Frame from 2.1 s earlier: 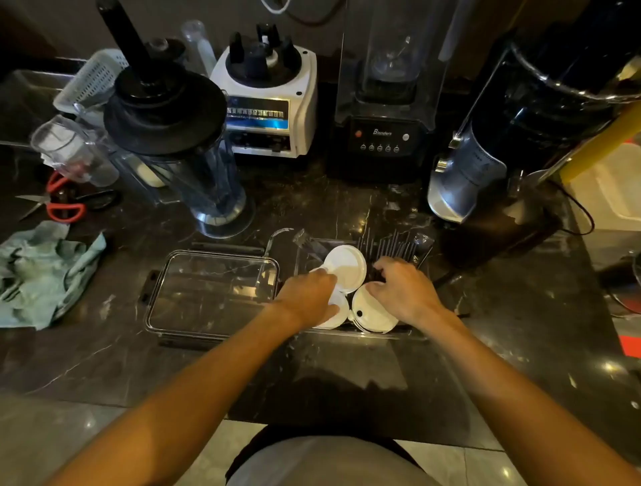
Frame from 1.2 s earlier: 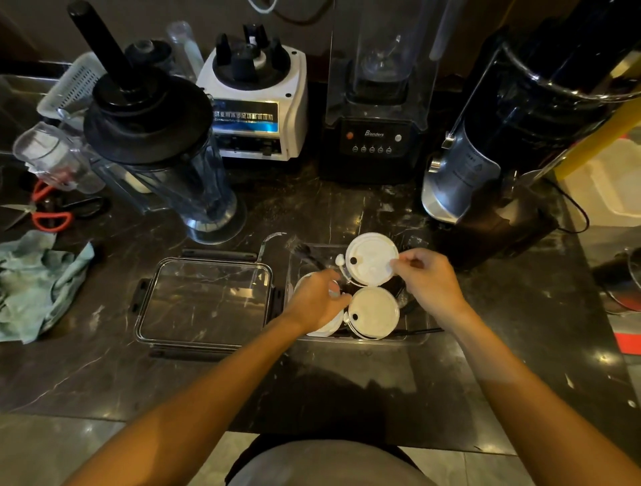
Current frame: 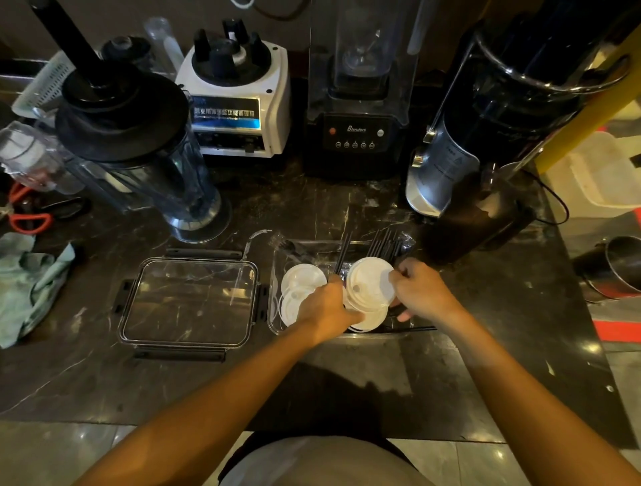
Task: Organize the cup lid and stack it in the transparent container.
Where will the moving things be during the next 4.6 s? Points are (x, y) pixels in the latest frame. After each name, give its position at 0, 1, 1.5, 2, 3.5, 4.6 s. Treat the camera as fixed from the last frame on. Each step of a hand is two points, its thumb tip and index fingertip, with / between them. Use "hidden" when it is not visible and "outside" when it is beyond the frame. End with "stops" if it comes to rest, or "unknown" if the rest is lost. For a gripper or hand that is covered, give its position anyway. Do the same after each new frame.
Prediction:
white cup lid: (372, 281) (306, 264) (270, 268) (228, 267) (189, 284) (175, 296)
white cup lid: (367, 314) (286, 279) (251, 283) hidden hidden hidden
left hand: (361, 314)/(346, 286) (281, 263)/(297, 258) (246, 256)/(269, 258) (206, 255)/(233, 253) (184, 259)/(225, 264) (183, 289)/(191, 287)
right hand: (391, 270)/(390, 275) (328, 262)/(328, 264) (288, 264)/(294, 265) (257, 254)/(259, 264) (201, 319)/(213, 250) (210, 280)/(214, 275)

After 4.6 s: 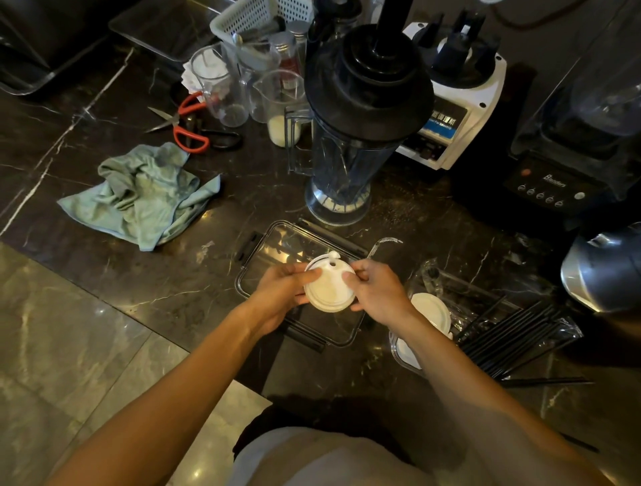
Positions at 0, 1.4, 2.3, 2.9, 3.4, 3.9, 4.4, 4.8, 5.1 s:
white cup lid: (330, 284) (355, 302) stops
white cup lid: (411, 349) (415, 339) (425, 291) (389, 294) (389, 294) (395, 288) (409, 306) hidden hidden
white cup lid: (429, 313) (429, 313) (432, 324) (431, 313) (423, 320) (436, 310) (452, 309) (437, 326) (435, 327)
left hand: (321, 272)/(324, 271) (420, 331)/(430, 303) (426, 292)/(420, 282) (388, 287)/(380, 281) (386, 288)/(381, 282) (392, 284)/(388, 276) (427, 287)/(434, 281) (422, 285)/(436, 295) (434, 293)/(443, 299)
right hand: (346, 274)/(345, 268) (423, 348)/(435, 335) (469, 310)/(466, 313) (458, 318)/(462, 319) (445, 339)/(436, 320) (449, 333)/(444, 324) (489, 287)/(463, 290) (466, 291)/(453, 293) (473, 295)/(457, 291)

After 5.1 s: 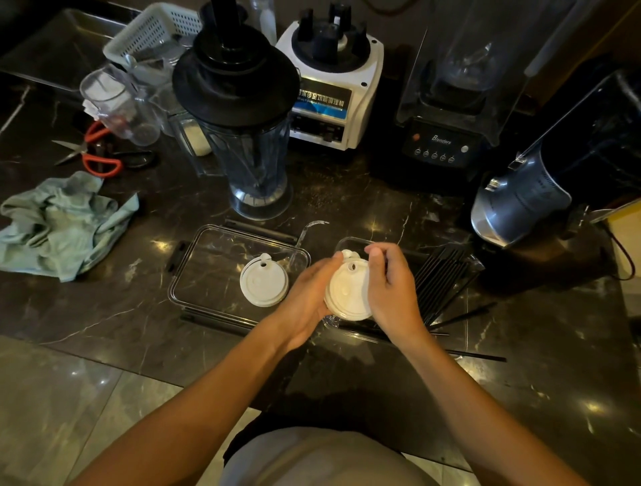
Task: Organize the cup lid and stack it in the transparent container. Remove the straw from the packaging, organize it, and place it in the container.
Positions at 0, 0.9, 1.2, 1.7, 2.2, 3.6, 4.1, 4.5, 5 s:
white cup lid: (351, 288) (319, 271) (266, 269) (266, 282) (263, 281) stops
large bundle of black straws: (439, 281) (439, 281) (439, 281) (439, 281) (439, 281) (435, 299) (441, 299) (432, 287) (396, 256)
small bundle of black straws: hidden hidden hidden hidden hidden (401, 337) (401, 337) (401, 337) (376, 325)
left hand: (341, 256)/(356, 262) (301, 266)/(304, 268) (253, 264)/(255, 267) (255, 277)/(250, 271) (257, 269)/(243, 256) (422, 345)/(424, 296) (447, 333)/(441, 308) (438, 308)/(439, 303) (412, 266)/(415, 262)
right hand: (375, 250)/(364, 251) (325, 240)/(325, 247) (278, 253)/(276, 250) (278, 267)/(274, 275) (274, 261)/(281, 249) (465, 346)/(468, 350) (462, 313)/(457, 308) (459, 311)/(460, 300) (395, 332)/(402, 339)

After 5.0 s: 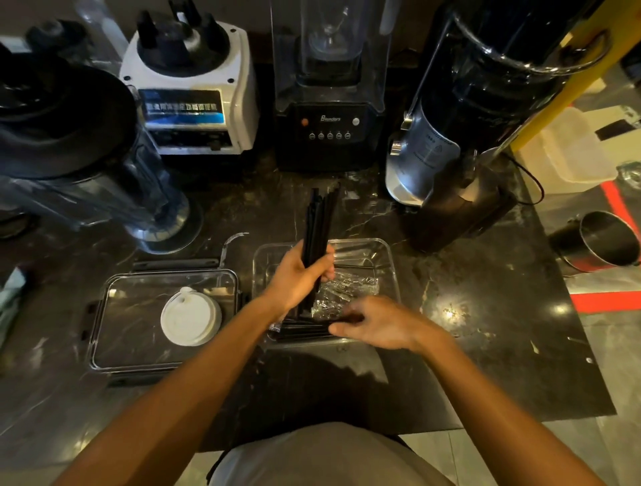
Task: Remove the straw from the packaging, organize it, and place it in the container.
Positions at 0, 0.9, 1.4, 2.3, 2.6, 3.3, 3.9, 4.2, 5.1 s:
large bundle of black straws: (316, 251) (278, 258) (278, 258) (271, 255) (231, 243) (222, 267) (225, 268) (226, 266) (224, 259)
small bundle of black straws: (312, 327) (307, 334) (322, 342) (326, 347) (345, 308) (325, 285) (326, 288) (323, 301) (311, 307)
left hand: (329, 258)/(332, 253) (297, 262)/(297, 254) (296, 264)/(297, 256) (288, 254)/(292, 246) (252, 238)/(255, 228) (245, 262)/(247, 252) (248, 262)/(250, 254) (248, 263)/(252, 254) (248, 256)/(251, 247)
right hand: (329, 330)/(342, 331) (314, 333)/(321, 339) (311, 344)/(312, 339) (322, 354)/(308, 328) (336, 324)/(330, 324) (325, 293)/(327, 288) (330, 297)/(328, 293) (323, 311)/(321, 299) (315, 322)/(309, 297)

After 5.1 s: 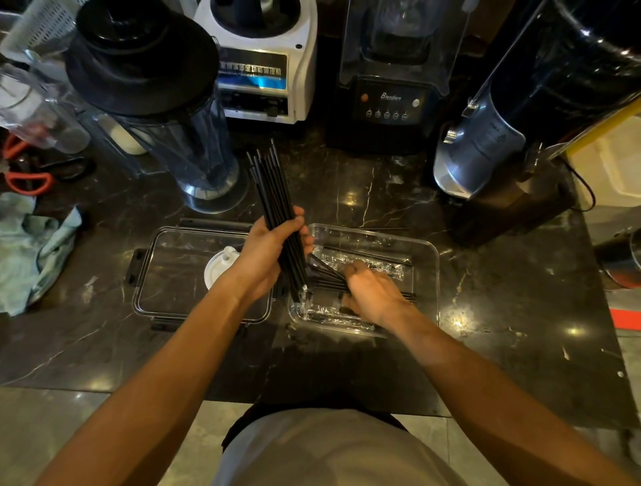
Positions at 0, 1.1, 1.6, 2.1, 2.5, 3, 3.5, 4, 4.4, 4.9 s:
large bundle of black straws: (279, 220) (271, 223) (274, 224) (283, 223) (273, 227) (261, 226) (260, 227) (242, 229) (247, 242) (209, 262)
small bundle of black straws: (346, 283) (357, 254) (374, 246) (396, 245) (361, 259) (357, 267) (341, 293) (373, 248) (308, 227) (240, 250)
left hand: (301, 221)/(305, 212) (292, 220)/(295, 211) (296, 221)/(298, 213) (304, 221)/(308, 212) (293, 225)/(297, 216) (281, 224)/(285, 215) (282, 225)/(286, 216) (265, 223)/(267, 217) (262, 232)/(271, 229) (221, 248)/(239, 243)
right hand: (349, 298)/(345, 272) (370, 264)/(365, 261) (365, 249)/(369, 250) (380, 237)/(379, 243) (356, 279)/(361, 271) (353, 282)/(356, 280) (345, 314)/(348, 300) (348, 244)/(363, 258) (283, 194)/(269, 215) (216, 217)/(222, 233)

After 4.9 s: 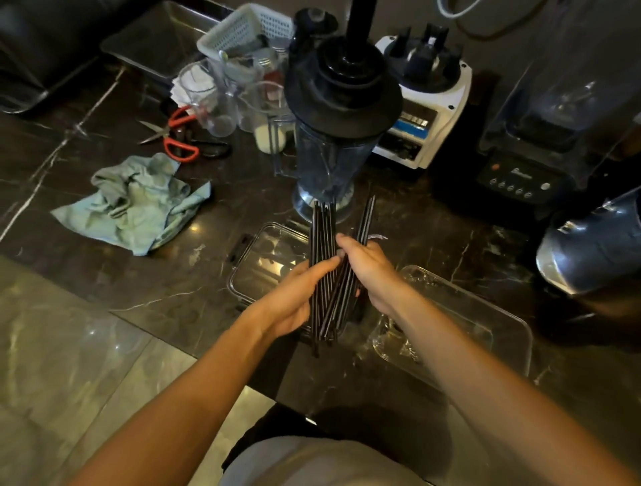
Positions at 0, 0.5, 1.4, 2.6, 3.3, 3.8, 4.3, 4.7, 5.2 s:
large bundle of black straws: (322, 271) (289, 267) (271, 233) (267, 276) (262, 234) (239, 205) (256, 234) (273, 255) (277, 267)
small bundle of black straws: (350, 269) (302, 257) hidden hidden hidden hidden hidden hidden hidden
left hand: (340, 262)/(351, 262) (311, 269)/(312, 261) (289, 259)/(286, 249) (295, 274)/(299, 268) (268, 210)/(266, 209) (264, 193)/(263, 191) (244, 224)/(243, 223) (265, 278)/(255, 240) (275, 293)/(261, 263)
right hand: (341, 233)/(337, 247) (285, 220)/(281, 229) (254, 173)/(241, 175) (284, 194)/(268, 210) (318, 237)/(288, 236) (272, 255)/(264, 240) (291, 254)/(286, 241) (302, 255)/(290, 240) (296, 249)/(279, 244)

